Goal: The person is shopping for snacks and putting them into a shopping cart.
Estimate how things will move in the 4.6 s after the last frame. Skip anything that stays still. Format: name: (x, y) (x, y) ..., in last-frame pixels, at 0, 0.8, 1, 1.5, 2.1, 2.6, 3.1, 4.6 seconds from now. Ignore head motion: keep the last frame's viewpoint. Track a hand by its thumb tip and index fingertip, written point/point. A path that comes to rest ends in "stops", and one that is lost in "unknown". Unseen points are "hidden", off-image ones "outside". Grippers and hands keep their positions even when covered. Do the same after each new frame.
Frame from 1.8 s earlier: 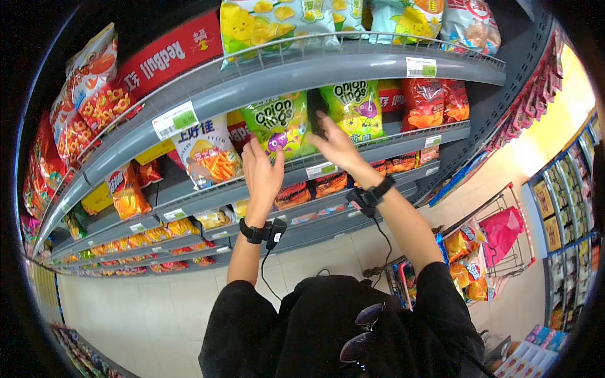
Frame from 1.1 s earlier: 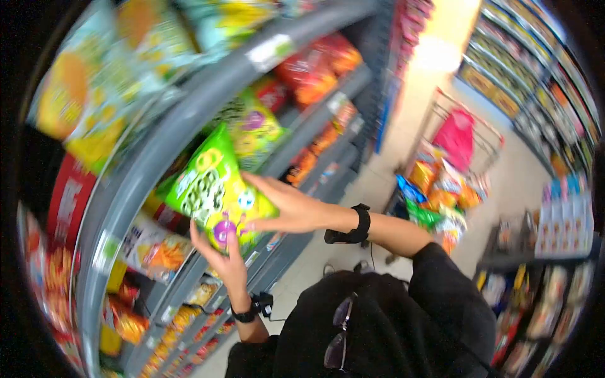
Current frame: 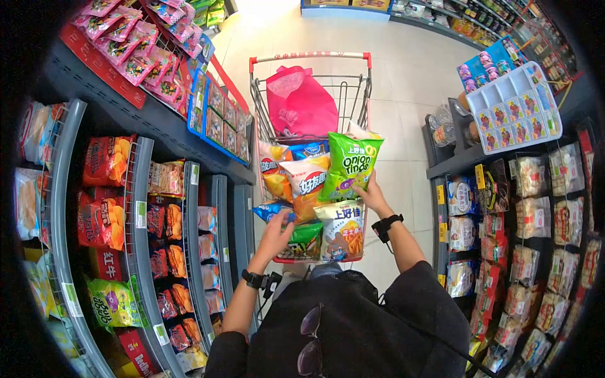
red tomato chips bag: (101, 219) (101, 219) (100, 220) (96, 218) (180, 247) (169, 298) (221, 371) outside
left hand: (294, 225)/(290, 210) (104, 230)/(90, 240) (101, 229)/(94, 249) (80, 233)/(84, 238) (164, 276)/(148, 268) (229, 341)/(171, 329) outside outside
right hand: (354, 186)/(366, 167) (362, 188)/(382, 158) (365, 186)/(387, 156) (368, 184)/(387, 156) (244, 248)/(219, 205) (224, 312)/(179, 304) outside/(205, 364) outside

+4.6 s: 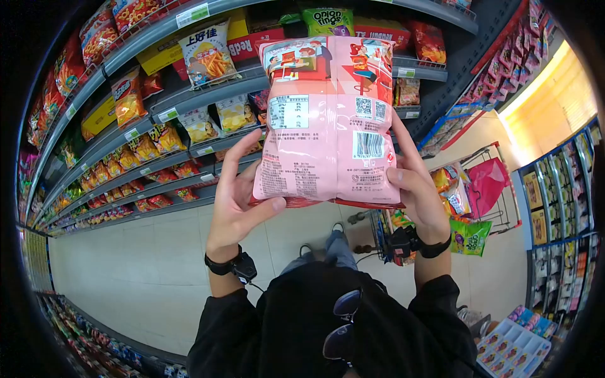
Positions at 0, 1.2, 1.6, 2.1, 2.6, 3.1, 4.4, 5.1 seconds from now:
green onion rings bag: (469, 236) (469, 236) (469, 236) (469, 236) (469, 236) (469, 236) (470, 235) (486, 238)
red tomato chips bag: (327, 121) (312, 121) (309, 121) (325, 106) (389, 94) (410, 35) (400, 36) (400, 36)
left hand: (285, 203)/(256, 132) (261, 202)/(236, 130) (258, 199)/(231, 130) (291, 189)/(269, 123) (390, 100)/(381, 82) (409, 29)/(397, 24) (427, 169)/(432, 169) (434, 189)/(436, 190)
right hand: (389, 174)/(386, 110) (374, 162)/(373, 107) unknown

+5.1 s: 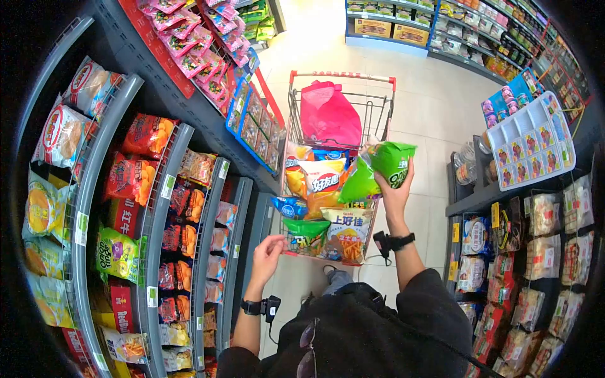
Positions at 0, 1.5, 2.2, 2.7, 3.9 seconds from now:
green onion rings bag: (378, 170) (174, 334) (157, 341) (135, 321) (118, 291)
left hand: (280, 243)/(284, 237) (149, 359)/(136, 338) (183, 369)/(160, 351) (139, 340)/(131, 332) (125, 314)/(115, 316)
right hand: (379, 174)/(410, 158) (166, 363)/(155, 317) (195, 373)/(160, 362) (152, 338)/(128, 317) (119, 265)/(102, 238)

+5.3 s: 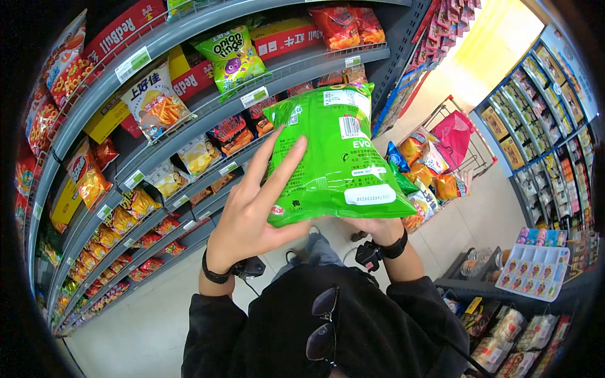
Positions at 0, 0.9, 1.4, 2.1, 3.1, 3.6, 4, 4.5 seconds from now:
green onion rings bag: (336, 156) (306, 61) (278, 38) (286, 40) stops
white cheese sticks bag: (422, 204) (422, 204) (422, 204) (422, 204) (422, 204) (422, 204) (422, 204) (354, 264)
shopping cart with red trim: (433, 161) (433, 161) (433, 161) (433, 161) (414, 171) (405, 190) (392, 199) (378, 209)
left hand: (305, 215)/(306, 143) (308, 67)/(298, 60) (284, 51)/(267, 30) (316, 99)/(322, 89) (237, 204)/(241, 201) (259, 231)/(265, 227) (286, 257)/(290, 244) (312, 254)/(318, 252)
right hand: (364, 170)/(334, 158) (313, 85)/(326, 44) (294, 52)/(294, 30) (368, 153)/(372, 142) (352, 200)/(358, 194) (331, 228)/(330, 222) (319, 243)/(319, 237) (364, 270)/(390, 260)

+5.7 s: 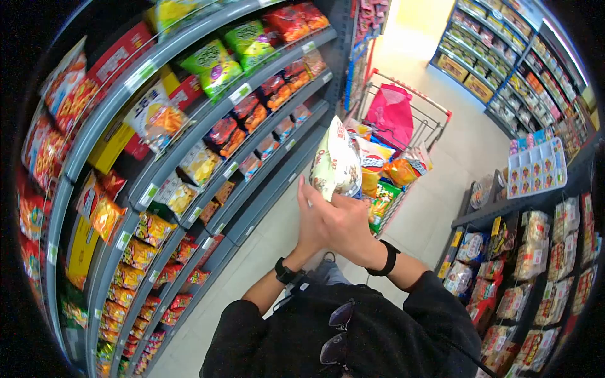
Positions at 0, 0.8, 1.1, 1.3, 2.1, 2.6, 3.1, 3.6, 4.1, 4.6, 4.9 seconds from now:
white cheese sticks bag: (337, 163) (225, 204) (210, 222) (204, 224) (192, 224) (183, 205) (127, 167) (124, 164) (126, 156) stops
shopping cart with red trim: (383, 151) (383, 151) (383, 151) (383, 151) (383, 151) (383, 151) (383, 151) (383, 151) (383, 151) (376, 162) (375, 158)
left hand: (343, 214)/(314, 180) (169, 278)/(157, 241) (157, 281)/(142, 248) (146, 276)/(138, 245) (148, 273)/(129, 241) (178, 243)/(157, 214) (111, 187)/(115, 179) (133, 178)/(113, 175) (141, 186)/(125, 177) (309, 225)/(315, 211) (317, 216)/(319, 216)
right hand: (316, 211)/(303, 187) (187, 273)/(190, 216) (172, 271)/(172, 226) (166, 268)/(168, 228) (169, 264)/(170, 219) (179, 255)/(164, 209) (129, 184)/(120, 150) (146, 173)/(123, 158) (184, 182)/(171, 169) (352, 255)/(359, 238) (359, 258)/(363, 239)

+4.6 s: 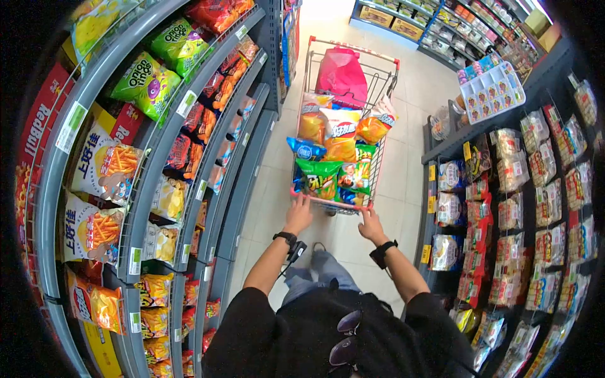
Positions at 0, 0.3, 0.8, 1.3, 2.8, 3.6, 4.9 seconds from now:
orange and white chips bag: (340, 133) (340, 133) (340, 133) (340, 133) (298, 211) (181, 339) (168, 329)
shopping cart with red trim: (343, 128) (340, 124) (324, 143) (309, 186) (285, 243) stops
left hand: (307, 214)/(308, 197) (309, 201)/(309, 200) (301, 228)/(299, 214) (278, 275)/(282, 268) outside outside outside
right hand: (360, 224)/(360, 206) (364, 224)/(361, 205) (357, 244)/(352, 222) (345, 287)/(338, 270) (280, 331)/(301, 311) outside outside

